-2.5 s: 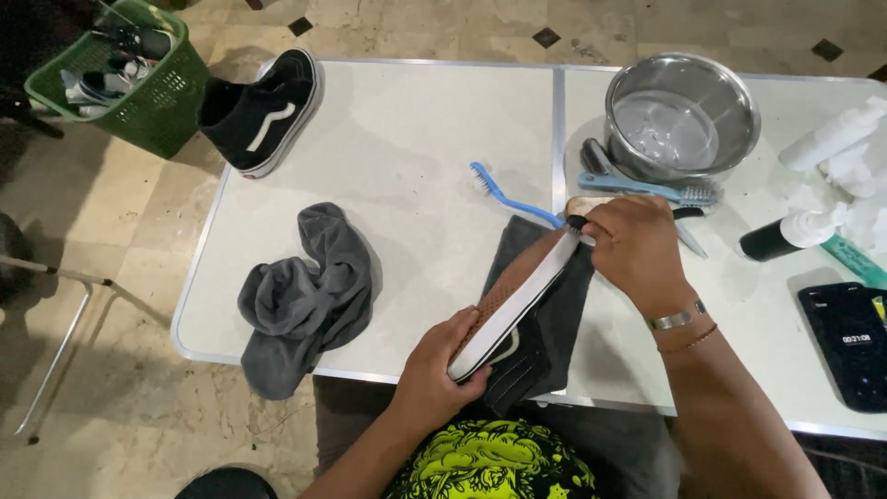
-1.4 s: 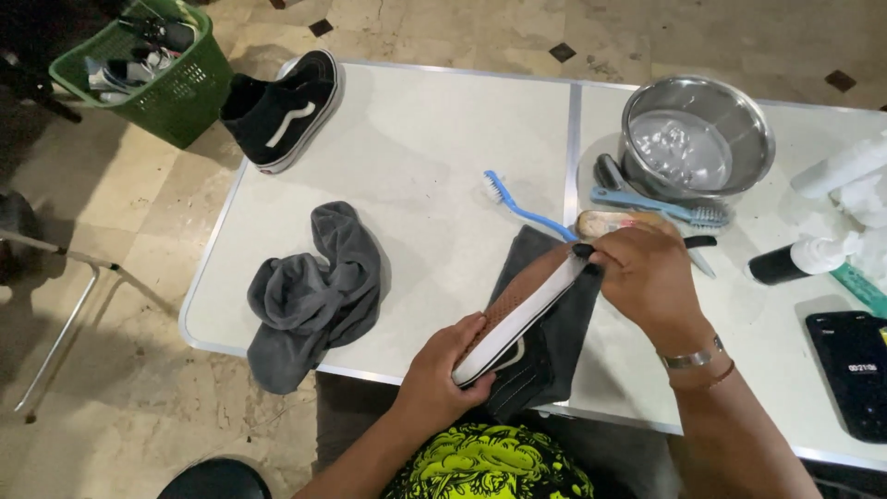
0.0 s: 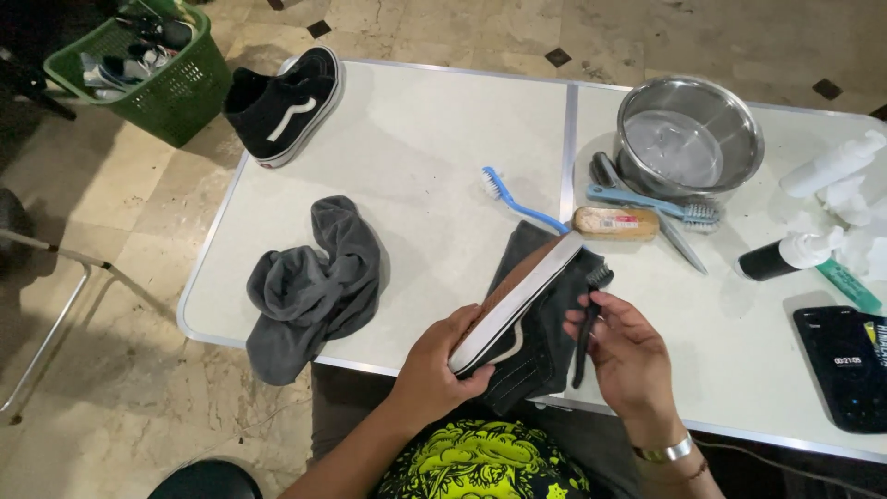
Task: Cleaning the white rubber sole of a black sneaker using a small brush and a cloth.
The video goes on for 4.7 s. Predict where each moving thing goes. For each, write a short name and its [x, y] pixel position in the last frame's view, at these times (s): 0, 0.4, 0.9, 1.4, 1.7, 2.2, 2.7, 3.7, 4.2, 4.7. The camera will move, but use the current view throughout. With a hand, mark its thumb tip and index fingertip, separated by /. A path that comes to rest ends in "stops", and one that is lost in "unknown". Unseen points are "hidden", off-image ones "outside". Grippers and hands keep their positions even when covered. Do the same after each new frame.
right hand: [596, 326]/[593, 301] [571, 327]/[566, 301] [559, 334]/[562, 306] [571, 325]/[575, 302] [598, 325]/[594, 303] [697, 285]/[695, 273] [732, 130]/[732, 139] [772, 117]/[771, 129] [761, 124]/[760, 130] [731, 138]/[734, 141]

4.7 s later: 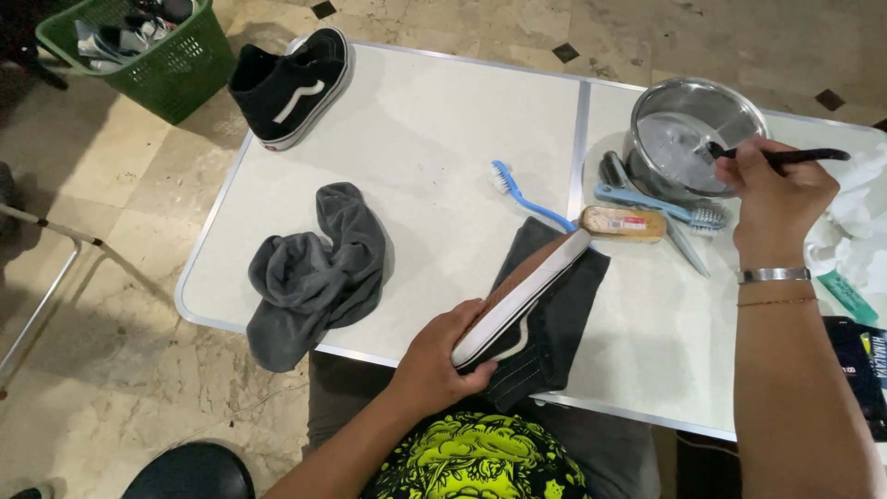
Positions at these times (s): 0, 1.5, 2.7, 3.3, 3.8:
left hand: [494, 366]/[485, 301] [490, 367]/[482, 301] [494, 371]/[482, 301] [492, 389]/[476, 303] [513, 392]/[493, 310]
right hand: [743, 144]/[745, 148] [631, 288]/[614, 298] [602, 295]/[590, 301] stops

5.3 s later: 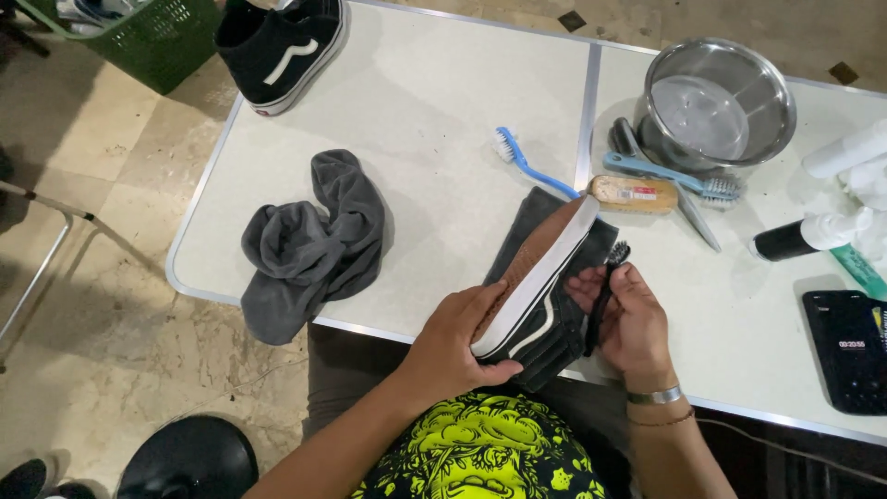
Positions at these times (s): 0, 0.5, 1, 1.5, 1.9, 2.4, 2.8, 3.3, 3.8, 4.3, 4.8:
right hand: [621, 268]/[603, 273] [646, 234]/[646, 250] [608, 262]/[610, 269] [600, 263]/[604, 273] [598, 264]/[594, 272] [583, 273]/[602, 290] [589, 276]/[605, 292] [647, 210]/[649, 199] [630, 217]/[623, 231] [629, 243]/[613, 263] [612, 245]/[605, 264]

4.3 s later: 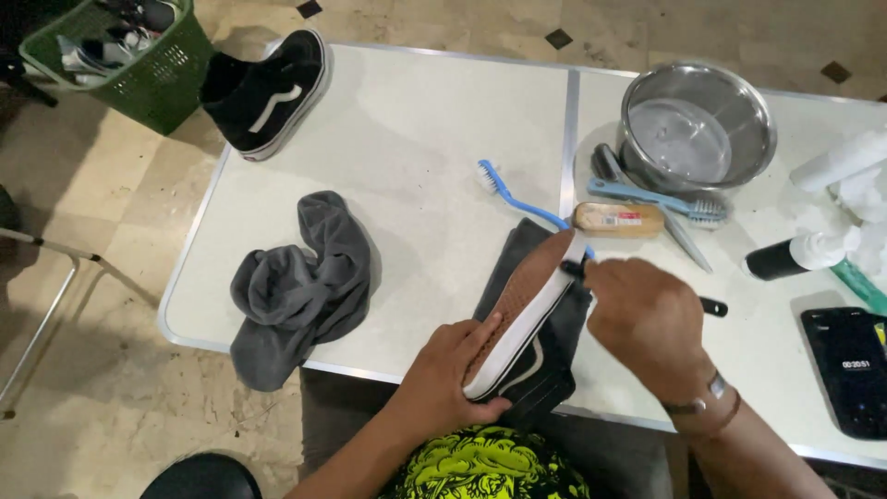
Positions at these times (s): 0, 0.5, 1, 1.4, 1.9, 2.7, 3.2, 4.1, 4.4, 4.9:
right hand: [610, 269]/[596, 290] [593, 273]/[588, 292] [583, 311]/[567, 333] [586, 305]/[572, 321] [555, 333]/[558, 335] [546, 339]/[546, 327] [569, 343]/[531, 339] [560, 318]/[564, 316] [578, 296]/[579, 314] [588, 265]/[576, 267]

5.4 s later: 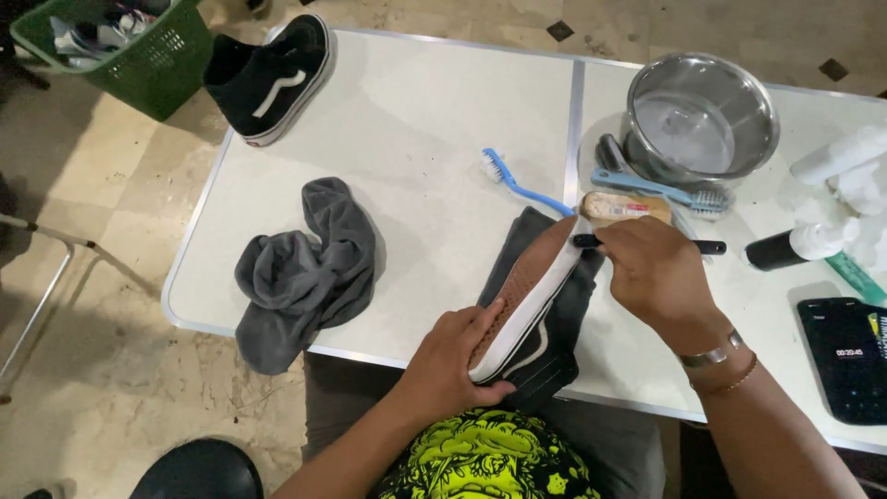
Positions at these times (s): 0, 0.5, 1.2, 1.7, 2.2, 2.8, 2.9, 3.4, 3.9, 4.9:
right hand: [616, 238]/[600, 242] [603, 228]/[605, 232] [610, 229]/[630, 266] [600, 241]/[606, 264] [621, 245]/[619, 274] [601, 225]/[621, 256] [598, 243]/[607, 265] [604, 225]/[622, 260] [607, 254]/[601, 271] [591, 275]/[580, 286]

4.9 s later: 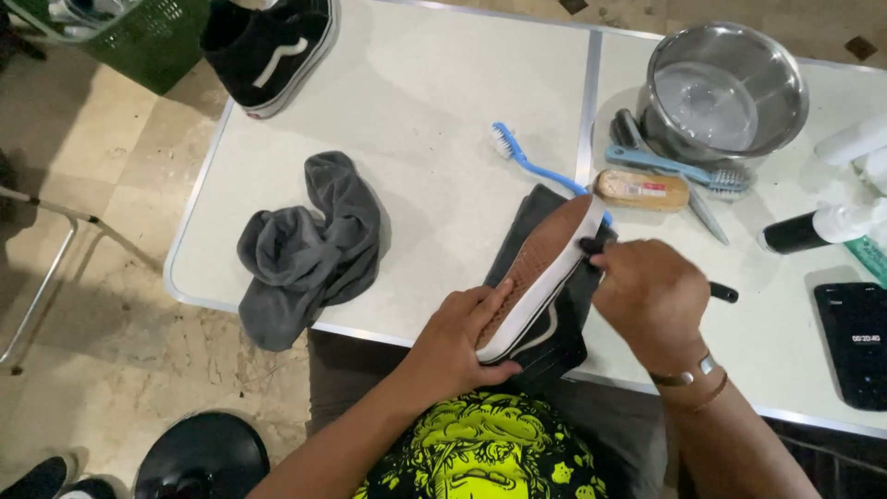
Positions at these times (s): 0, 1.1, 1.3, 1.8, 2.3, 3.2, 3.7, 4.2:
right hand: [604, 260]/[592, 270] [553, 299]/[571, 312] [565, 298]/[581, 305] [569, 321]/[550, 331] [595, 295]/[576, 319] [555, 317]/[557, 322] [581, 272]/[594, 297] [547, 315]/[549, 326]

